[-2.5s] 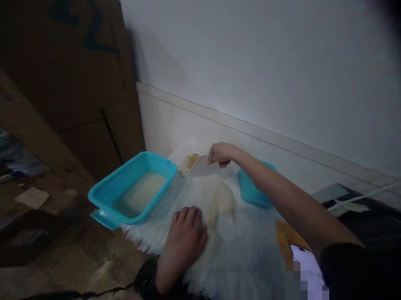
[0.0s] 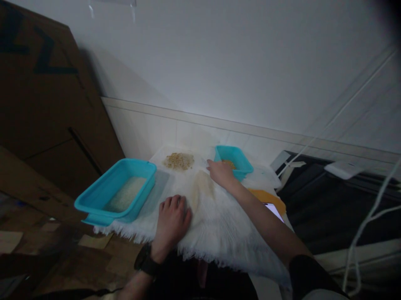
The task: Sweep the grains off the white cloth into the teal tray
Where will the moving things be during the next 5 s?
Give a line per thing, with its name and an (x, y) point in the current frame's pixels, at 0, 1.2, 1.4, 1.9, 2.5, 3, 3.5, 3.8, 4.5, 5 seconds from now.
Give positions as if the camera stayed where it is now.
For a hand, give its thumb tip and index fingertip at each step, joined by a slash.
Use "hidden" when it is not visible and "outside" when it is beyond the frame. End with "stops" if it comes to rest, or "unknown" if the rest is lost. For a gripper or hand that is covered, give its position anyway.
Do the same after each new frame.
white slotted plastic scraper: (207, 167) (196, 183) (196, 174) (188, 172) (184, 170) (177, 176) (178, 173) (173, 175) (180, 177) (190, 184)
pile of white rice grains: (201, 187) (198, 193) (197, 192) (197, 192) (197, 192) (197, 192) (197, 192) (197, 192) (197, 192) (195, 194)
left hand: (187, 208)/(185, 199) (183, 208)/(184, 199) (183, 209)/(184, 199) (184, 210)/(184, 200) (184, 211)/(185, 201) (185, 210)/(185, 202) (184, 211)/(186, 204) (184, 211)/(186, 204) (182, 214)/(185, 209) (168, 227)/(171, 213)
right hand: (210, 167)/(209, 164) (204, 185)/(195, 180) (205, 175)/(198, 170) (196, 173)/(190, 168) (191, 172)/(185, 166) (188, 177)/(181, 172) (186, 173)/(178, 167) (180, 175)/(172, 171) (189, 177)/(180, 175) (199, 184)/(188, 181)

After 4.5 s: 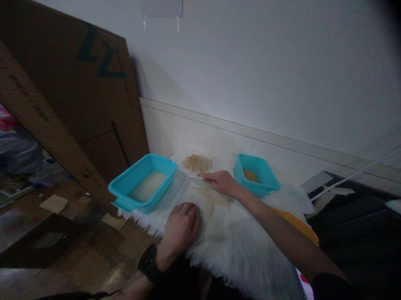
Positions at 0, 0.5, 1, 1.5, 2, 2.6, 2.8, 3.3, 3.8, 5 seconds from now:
white slotted plastic scraper: (197, 178) (206, 187) (235, 190) (211, 188) (204, 193) (219, 182) (216, 181) (212, 189) (207, 175) (204, 192)
pile of white rice grains: (213, 199) (210, 198) (212, 195) (203, 195) (197, 198) (204, 203) stops
left hand: (194, 215)/(198, 211) (179, 224)/(184, 211) (177, 226)/(183, 212) (177, 226)/(183, 215) (176, 226)/(183, 215) (175, 228)/(183, 215) (175, 228)/(182, 215) (175, 228)/(182, 216) (179, 227)/(183, 219) (187, 221)/(185, 205)
right hand: (206, 180)/(197, 176) (216, 189)/(205, 184) (242, 197)/(235, 185) (217, 197)/(213, 187) (214, 205)/(208, 195) (221, 185)/(220, 182) (220, 185)/(218, 182) (216, 189)/(215, 189) (209, 177)/(210, 175) (204, 196)/(206, 192)

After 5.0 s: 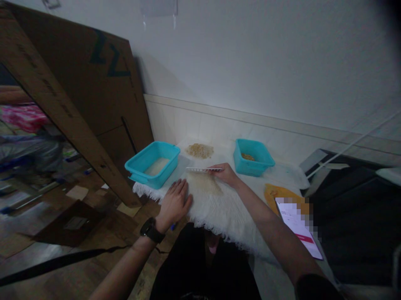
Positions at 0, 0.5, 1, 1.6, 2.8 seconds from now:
white slotted plastic scraper: (204, 170) (202, 165) (205, 171) (206, 177) (218, 175)
left hand: (190, 195)/(188, 183) (186, 195)/(186, 183) (186, 214)/(191, 198) (190, 220)/(195, 205) (190, 183)/(193, 183)
right hand: (204, 173)/(206, 171) (203, 167)/(205, 166) (207, 171)/(210, 175) (206, 174)/(212, 177) (221, 173)/(224, 173)

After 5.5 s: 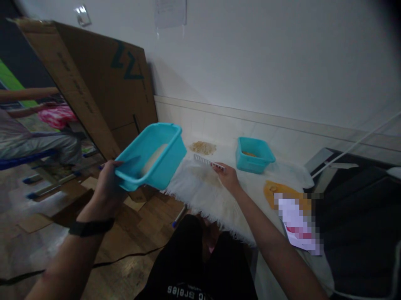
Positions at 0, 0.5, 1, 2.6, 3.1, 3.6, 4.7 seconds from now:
white slotted plastic scraper: (207, 163) (207, 164) (214, 158) (244, 188) (242, 192) (238, 191) (232, 199)
large teal tray of rice: hidden (202, 270) (197, 280) (181, 261) (184, 239) (189, 227) (189, 222)
right hand: (212, 165)/(210, 165) (211, 166)/(210, 166) (220, 160)/(219, 160) (251, 188)/(260, 185) (248, 193)/(258, 190) (243, 192)/(252, 187) (240, 197)/(249, 192)

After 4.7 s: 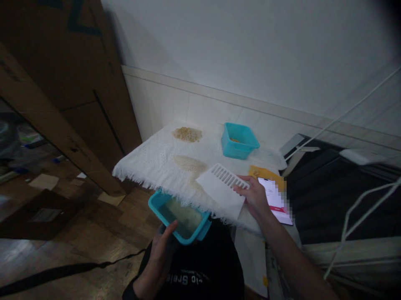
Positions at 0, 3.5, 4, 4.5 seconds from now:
white slotted plastic scraper: (222, 187) (217, 181) (224, 181) (219, 183)
right hand: (231, 185)/(237, 179) (225, 179)/(231, 172) (232, 181)/(238, 174) (226, 181)/(233, 175)

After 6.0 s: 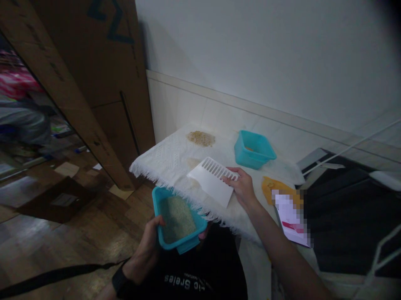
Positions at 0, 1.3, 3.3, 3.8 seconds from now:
white slotted plastic scraper: (213, 179) (222, 177) (192, 204) (210, 183)
right hand: (220, 178)/(226, 170) (237, 189)/(230, 183) (220, 224)/(209, 210) (225, 195)/(215, 187)

